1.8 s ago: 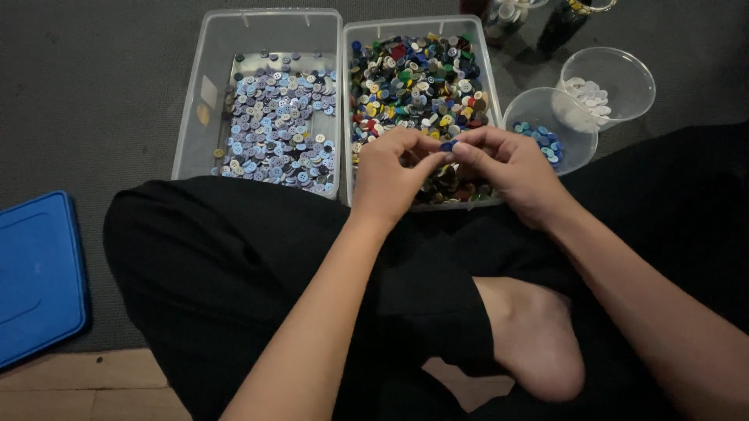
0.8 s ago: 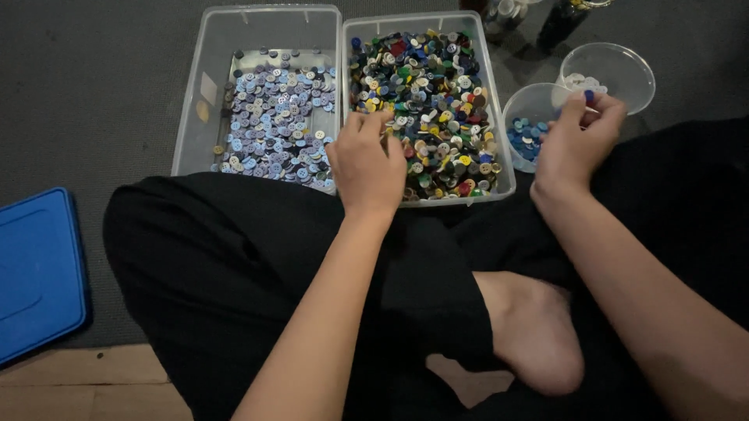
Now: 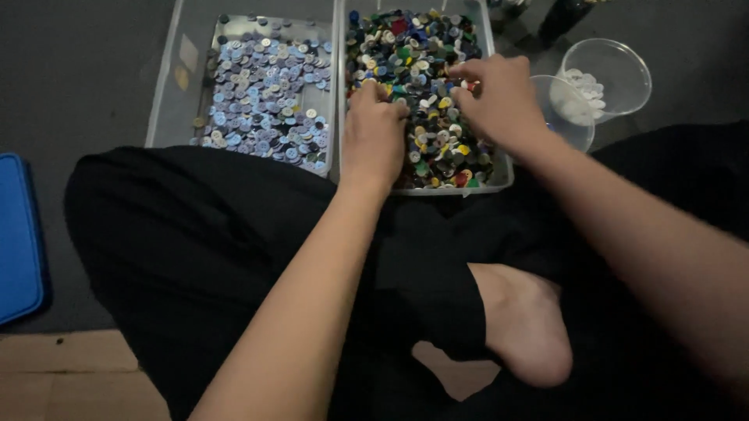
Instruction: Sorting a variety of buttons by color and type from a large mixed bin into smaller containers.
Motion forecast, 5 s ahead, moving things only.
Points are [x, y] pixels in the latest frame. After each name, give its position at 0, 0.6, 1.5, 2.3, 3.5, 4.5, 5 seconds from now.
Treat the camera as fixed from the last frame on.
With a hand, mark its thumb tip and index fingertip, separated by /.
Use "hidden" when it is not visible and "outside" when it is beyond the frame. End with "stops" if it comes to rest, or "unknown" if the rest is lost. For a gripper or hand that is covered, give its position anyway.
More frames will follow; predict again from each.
left hand: [398, 123]/[401, 117] [402, 106]/[399, 98] [446, 119]/[446, 100] [441, 116]/[440, 113] [425, 138]/[428, 118] [392, 133]/[396, 120] [375, 124]/[383, 93]
right hand: [458, 94]/[453, 78] [441, 89]/[448, 86] [452, 111]/[450, 103] [455, 123]/[456, 98] [569, 93]/[574, 86] [509, 107]/[507, 105] [548, 89]/[549, 65]

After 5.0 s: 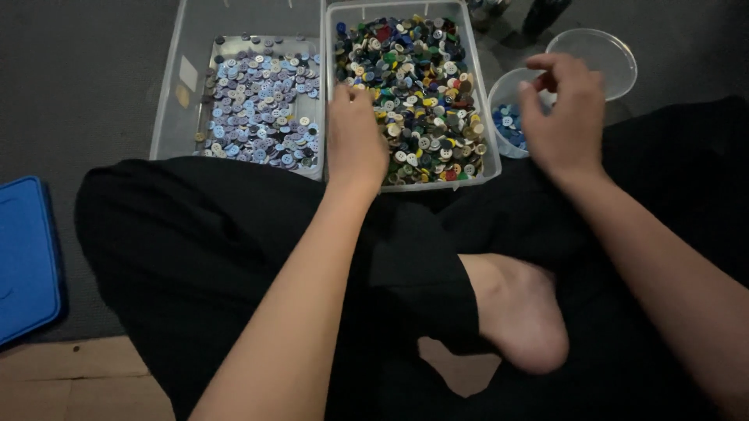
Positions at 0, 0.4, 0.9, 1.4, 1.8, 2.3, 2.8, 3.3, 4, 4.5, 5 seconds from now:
pale grey button: hidden hidden hidden hidden hidden hidden hidden hidden [468, 97] [467, 94] [447, 114]
left hand: [363, 130]/[370, 99] [357, 89]/[360, 85] [415, 83]/[434, 100] [413, 122]/[408, 116] [410, 111]/[412, 104] [420, 124]/[420, 87] [429, 141]/[426, 125] [435, 110]/[432, 109] [427, 110]/[433, 99] stops
right hand: [529, 86]/[529, 63] [523, 92]/[518, 68] [512, 98]/[507, 72] [472, 112]/[469, 101] [455, 121]/[453, 116] [450, 129]/[452, 115] [537, 83]/[536, 71] [475, 109]/[481, 103] [478, 101]/[470, 98] [478, 97]/[472, 102] [449, 118]/[448, 120]

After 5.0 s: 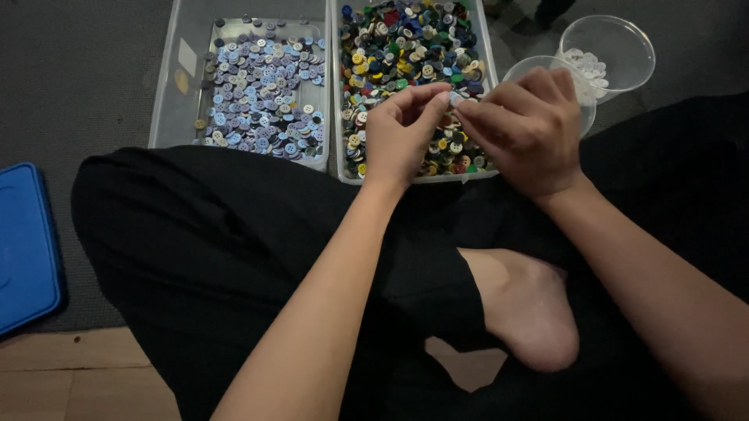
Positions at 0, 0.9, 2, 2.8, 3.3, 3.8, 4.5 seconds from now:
right hand: [461, 107]/[461, 110] [461, 112]/[463, 97] [516, 96]/[500, 94] [489, 113]/[483, 104] [481, 112]/[487, 104] [483, 116]/[488, 109] [473, 92]/[472, 98]

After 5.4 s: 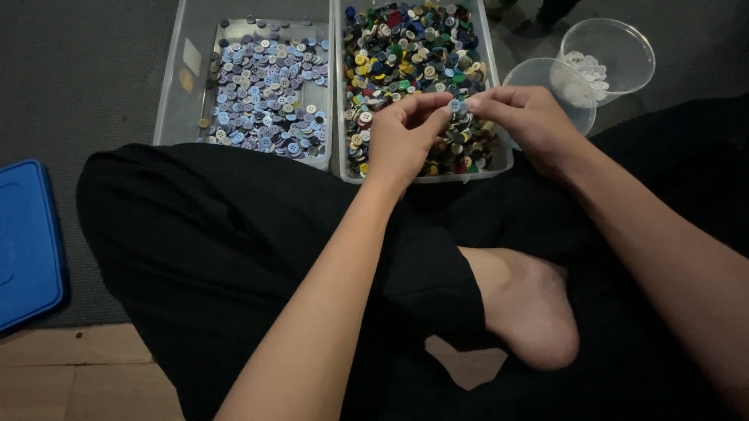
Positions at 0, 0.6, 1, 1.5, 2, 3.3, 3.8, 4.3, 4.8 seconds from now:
light blue button: [454, 105] [378, 86] [248, 102] [254, 104] [252, 100] hidden hidden hidden hidden
light blue button: [463, 108] [422, 86] [277, 94] [260, 102] [258, 99] hidden hidden hidden hidden
left hand: [450, 110]/[449, 99] [374, 95]/[376, 87] [240, 108]/[229, 93] [248, 111]/[237, 101] [243, 105]/[234, 92] [398, 110]/[393, 106] [409, 107]/[398, 108] [410, 102]/[406, 101] [435, 103]/[436, 124]
right hand: [476, 102]/[472, 106] [434, 90]/[434, 100] [289, 88]/[298, 102] [270, 93]/[284, 105] [269, 89]/[279, 104] [490, 110]/[485, 106] [483, 116]/[478, 113] [485, 117]/[479, 113] [470, 112]/[466, 107]

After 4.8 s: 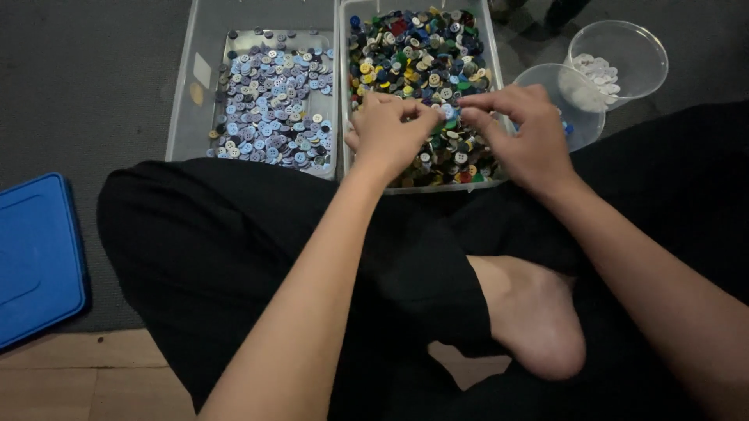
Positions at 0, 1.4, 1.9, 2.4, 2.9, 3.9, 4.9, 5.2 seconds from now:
grey-blue button: hidden hidden hidden [464, 57] [428, 100] hidden hidden hidden
left hand: [431, 106]/[433, 126] [345, 104]/[344, 112] [353, 110]/[350, 112] [358, 107]/[357, 113] [426, 103]/[414, 121] [335, 91]/[343, 114] [379, 137]/[381, 128] [423, 155]/[418, 149]
right hand: [466, 114]/[463, 109] [460, 73]/[468, 77] [456, 77]/[464, 78] [470, 68]/[465, 74] [444, 112]/[453, 116] [505, 113]/[497, 98] [470, 131]/[454, 113] [484, 137]/[467, 142]

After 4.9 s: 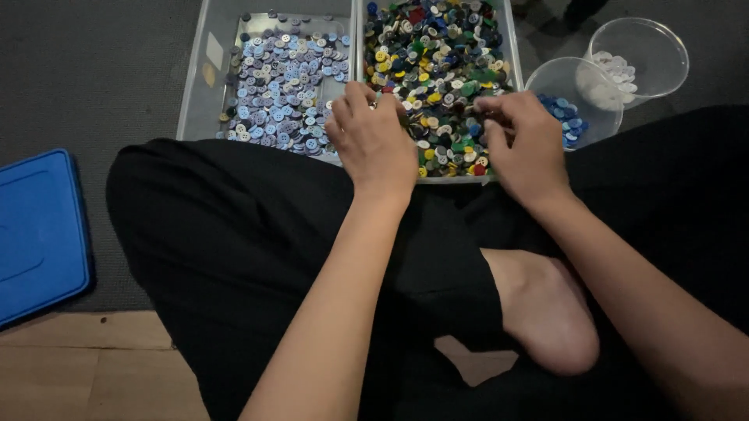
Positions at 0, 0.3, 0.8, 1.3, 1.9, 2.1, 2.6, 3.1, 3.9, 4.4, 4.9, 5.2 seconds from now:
left hand: [396, 127]/[399, 118] [440, 147]/[436, 140] [387, 135]/[394, 113] [403, 124]/[402, 110] [405, 111]/[406, 115] [383, 120]/[386, 109] [419, 133]/[414, 115] [464, 148]/[456, 136] [453, 142]/[452, 130] [417, 126]/[412, 119] [475, 141]/[461, 133] [471, 121]/[461, 119]
right hand: [490, 124]/[475, 105] [504, 131]/[486, 136] [494, 140]/[490, 117] [490, 137]/[486, 118] [512, 130]/[493, 106] [514, 126]/[497, 99] [484, 142]/[488, 127] [479, 140]/[492, 137] [501, 138]/[506, 126] [526, 92]/[539, 99] [533, 106]/[531, 86] [506, 113]/[501, 99]

